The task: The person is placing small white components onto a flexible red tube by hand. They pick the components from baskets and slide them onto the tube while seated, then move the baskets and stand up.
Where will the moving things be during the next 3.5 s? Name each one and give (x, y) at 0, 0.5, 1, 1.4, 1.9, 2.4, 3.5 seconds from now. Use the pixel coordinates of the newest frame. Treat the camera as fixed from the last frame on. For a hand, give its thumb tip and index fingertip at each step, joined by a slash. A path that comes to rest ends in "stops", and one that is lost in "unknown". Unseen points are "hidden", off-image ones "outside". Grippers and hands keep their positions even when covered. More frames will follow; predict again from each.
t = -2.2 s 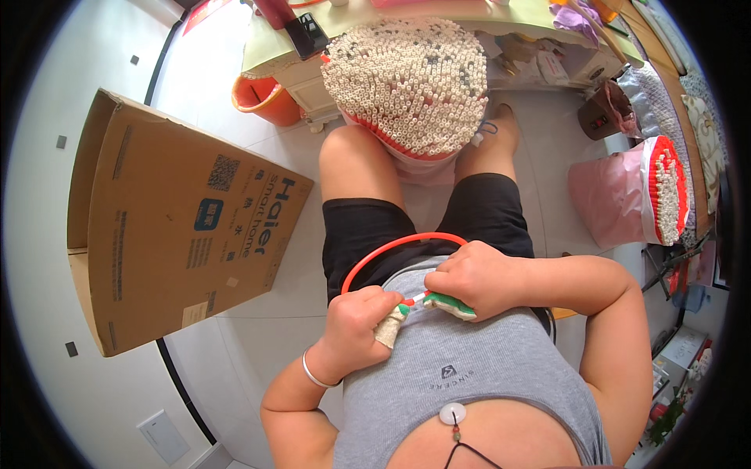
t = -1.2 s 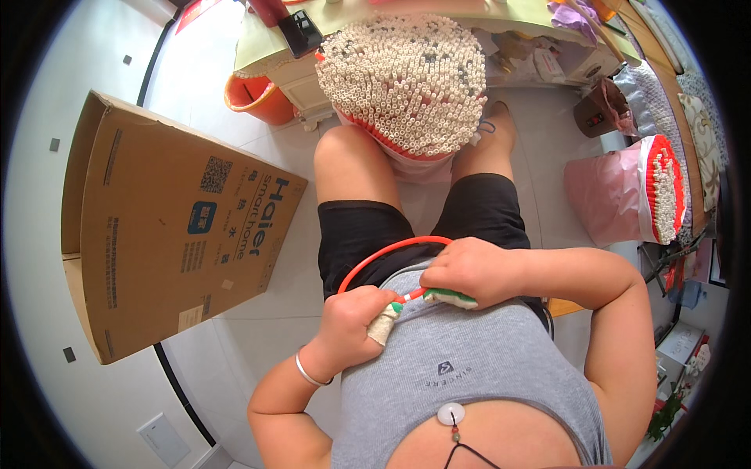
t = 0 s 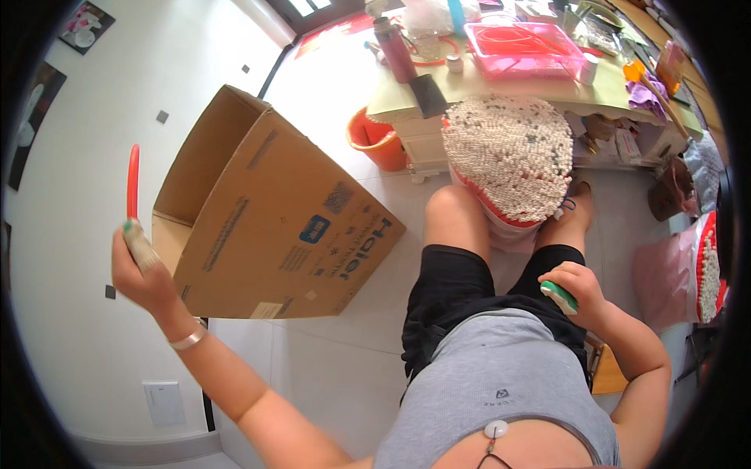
left hand: (129, 229)/(135, 219) (292, 228)/(296, 228) (416, 288)/(422, 286) (489, 326)/(497, 321) (521, 325)/(532, 321) (535, 328)/(535, 322) (504, 278)/(508, 284)
right hand: (546, 292)/(543, 278) (562, 279)/(564, 261) (605, 313)/(602, 313) (593, 375)/(580, 384) (579, 388)/(565, 393) (584, 370)/(571, 376) (566, 244)/(566, 232)

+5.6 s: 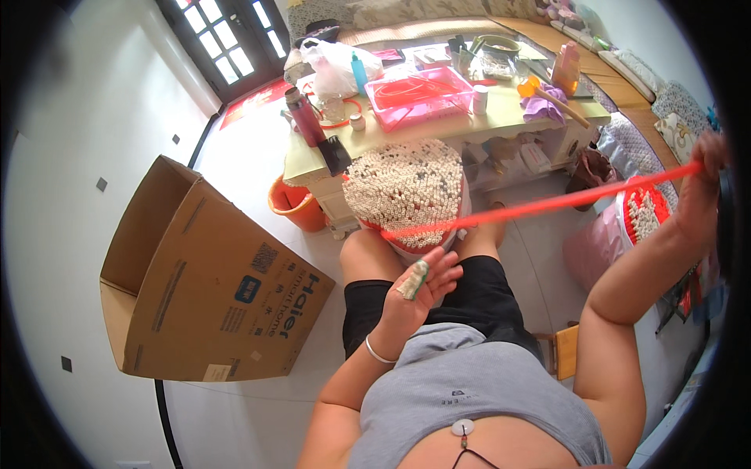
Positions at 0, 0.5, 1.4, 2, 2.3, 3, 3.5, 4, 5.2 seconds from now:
red tube with white connector: (546, 205) (436, 239) (421, 314) (425, 316) (415, 321) (180, 259) hidden hidden hidden
red tube with white connector: hidden hidden hidden hidden hidden hidden hidden (490, 246) (423, 317)
left hand: (427, 267)/(448, 256) (299, 270)/(305, 250) (410, 363)/(417, 352) (415, 364)/(423, 350) (409, 366)/(417, 353) (173, 317)/(172, 298) (247, 278)/(257, 264) (368, 266)/(384, 246) (410, 366)/(423, 353)

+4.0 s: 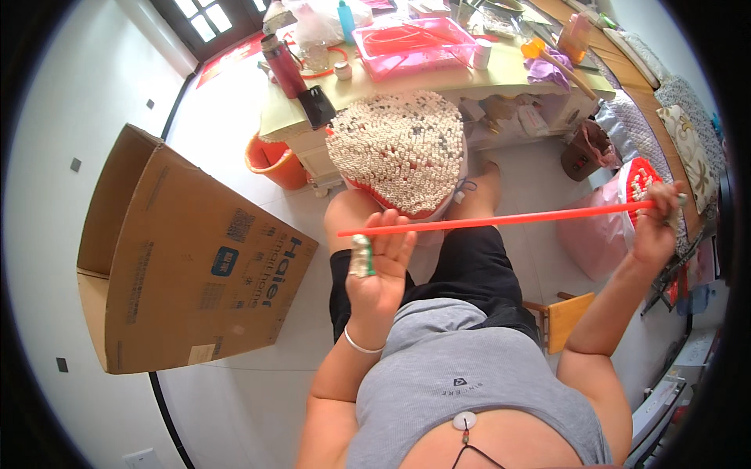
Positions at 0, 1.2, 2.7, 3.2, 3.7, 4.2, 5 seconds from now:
red tube with white connector: (499, 220) (419, 289) (483, 267) (500, 253) (515, 265) (523, 272) (474, 260)
left hand: (355, 239)/(374, 215) (407, 352)/(420, 337) (227, 342)/(279, 342) (238, 293)/(285, 303) (231, 297)/(276, 308) (242, 289)/(285, 302) (248, 276)/(295, 286)
right hand: (676, 198)/(674, 179) (450, 342)/(446, 332) (565, 419)/(544, 416) (575, 362)/(557, 350) (619, 432)/(579, 403) (608, 423)/(586, 409) (578, 258)/(567, 258)

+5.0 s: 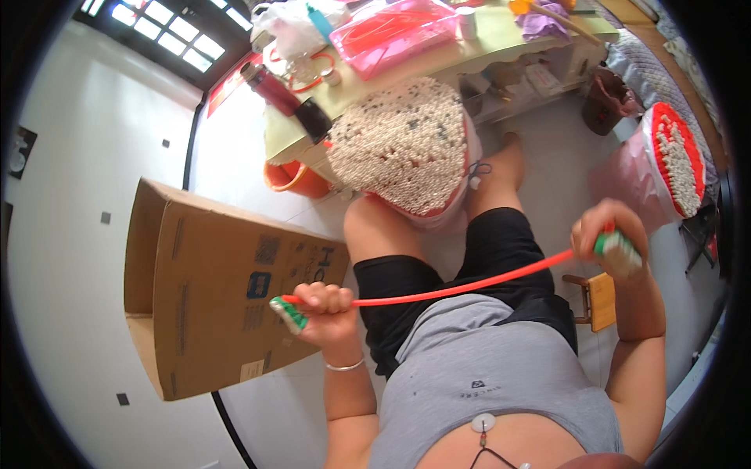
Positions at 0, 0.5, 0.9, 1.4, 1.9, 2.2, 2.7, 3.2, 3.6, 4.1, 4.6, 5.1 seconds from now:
red tube with white connector: (452, 291) (472, 235) (530, 62) (509, 46) (502, 22) (511, 27) (505, 29) stops
left hand: (270, 304)/(313, 308) (264, 250)/(297, 218) (272, 256)/(310, 234) unknown
right hand: (597, 254)/(586, 253) (599, 154)/(592, 159) (629, 125)/(624, 126) (571, 93)/(569, 91) (535, 62)/(530, 62) (525, 63)/(521, 64) (546, 300)/(434, 315) (455, 154)/(443, 156) (427, 7)/(433, 6) (476, 145)/(473, 142) (462, 167)/(459, 158) unknown

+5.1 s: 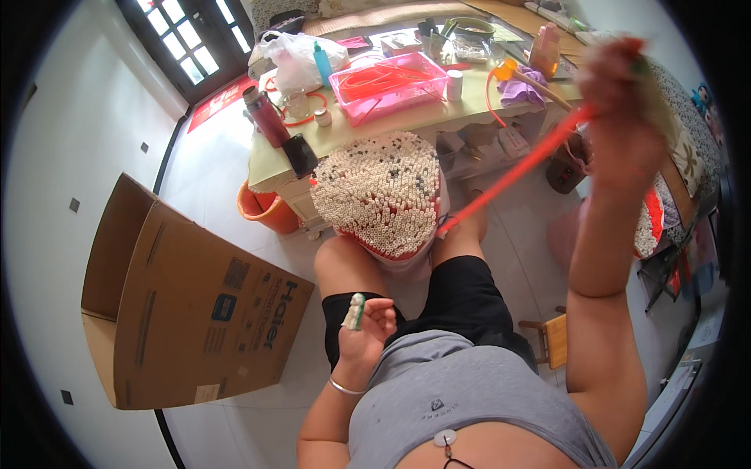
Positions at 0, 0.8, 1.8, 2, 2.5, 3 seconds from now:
red tube with white connector: (526, 164) (426, 223) (417, 224) (420, 229) (355, 214) (375, 202)
left hand: (357, 298)/(391, 300) (278, 272)/(288, 265) (257, 290)/(264, 279) (259, 289)/(267, 280) (224, 265)/(231, 258) (286, 276)/(299, 269)
right hand: (651, 86)/(634, 61) (563, 168)/(542, 147) (545, 183)/(518, 157) (543, 183)/(512, 160) (532, 160)/(510, 147) (439, 176)/(424, 173)

